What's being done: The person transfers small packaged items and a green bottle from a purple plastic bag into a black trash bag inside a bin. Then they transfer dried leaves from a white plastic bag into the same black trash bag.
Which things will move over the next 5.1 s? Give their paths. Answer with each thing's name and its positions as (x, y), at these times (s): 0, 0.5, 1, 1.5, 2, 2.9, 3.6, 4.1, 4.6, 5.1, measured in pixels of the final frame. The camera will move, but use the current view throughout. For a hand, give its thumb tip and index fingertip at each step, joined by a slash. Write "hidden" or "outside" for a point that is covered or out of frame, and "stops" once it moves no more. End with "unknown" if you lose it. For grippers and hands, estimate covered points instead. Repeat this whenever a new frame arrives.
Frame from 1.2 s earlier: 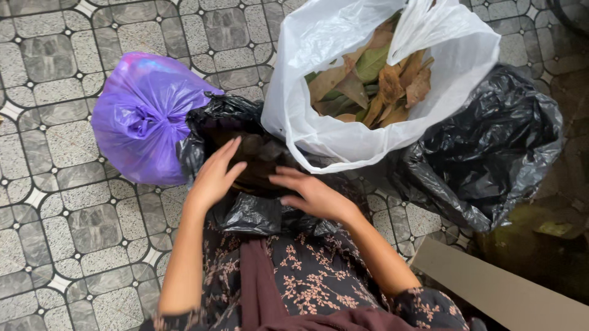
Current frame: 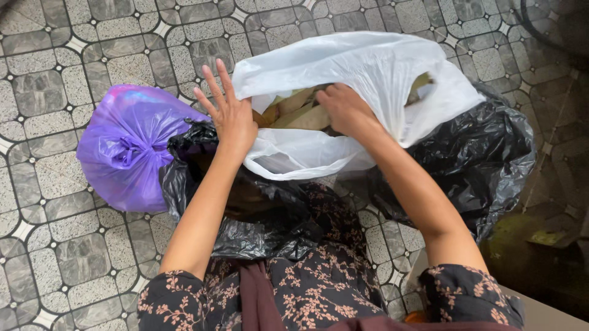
white plastic bag: (345, 101) (354, 100) (340, 87) (340, 87) (341, 100) (341, 93) stops
black trash bag: (248, 193) (248, 193) (251, 171) (240, 176) (229, 176) (241, 180) (238, 178) (230, 175) (233, 166) (234, 161)
long dried brown leaf: (308, 118) (348, 71) (380, 82) (227, 154) (227, 154) (227, 154) hidden hidden hidden hidden
bunch of green and brown leaves: hidden hidden hidden (346, 103) (361, 94) (467, 83) (234, 176) (211, 161) (203, 149) (226, 183)
left hand: (243, 114)/(247, 73) (277, 137)/(277, 106) (232, 208)/(205, 182) (222, 208)/(182, 185) (304, 183)/(291, 164) (240, 181)/(236, 171) (202, 215)/(175, 190) (206, 170)/(206, 167) (190, 166)/(175, 127) (261, 222)/(247, 187)
right hand: (336, 114)/(323, 101) (382, 74)/(379, 57) (288, 137)/(291, 105) (305, 183)/(296, 166) (337, 123)/(317, 101) (511, 79)/(521, 68) (262, 171)/(251, 158) (244, 177)/(226, 162) (233, 174)/(227, 143) (271, 194)/(265, 171)

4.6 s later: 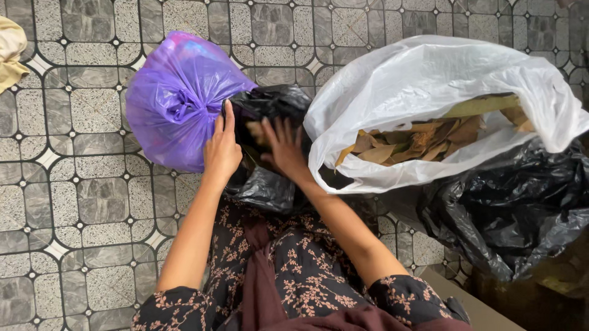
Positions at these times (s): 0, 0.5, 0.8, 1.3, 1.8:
black trash bag: (267, 149) (270, 145) (281, 159) (281, 171) (276, 173)
bunch of green and brown leaves: (258, 138) (286, 191) stops
left hand: (229, 143)/(224, 98) (288, 219)/(281, 180) (251, 229)/(256, 220) (273, 222)/(266, 198) (292, 127)/(288, 111)
right hand: (265, 158)/(268, 124) (301, 190)/(300, 165) (326, 219)/(326, 205) (337, 242)/(335, 220) (378, 136)/(379, 113)

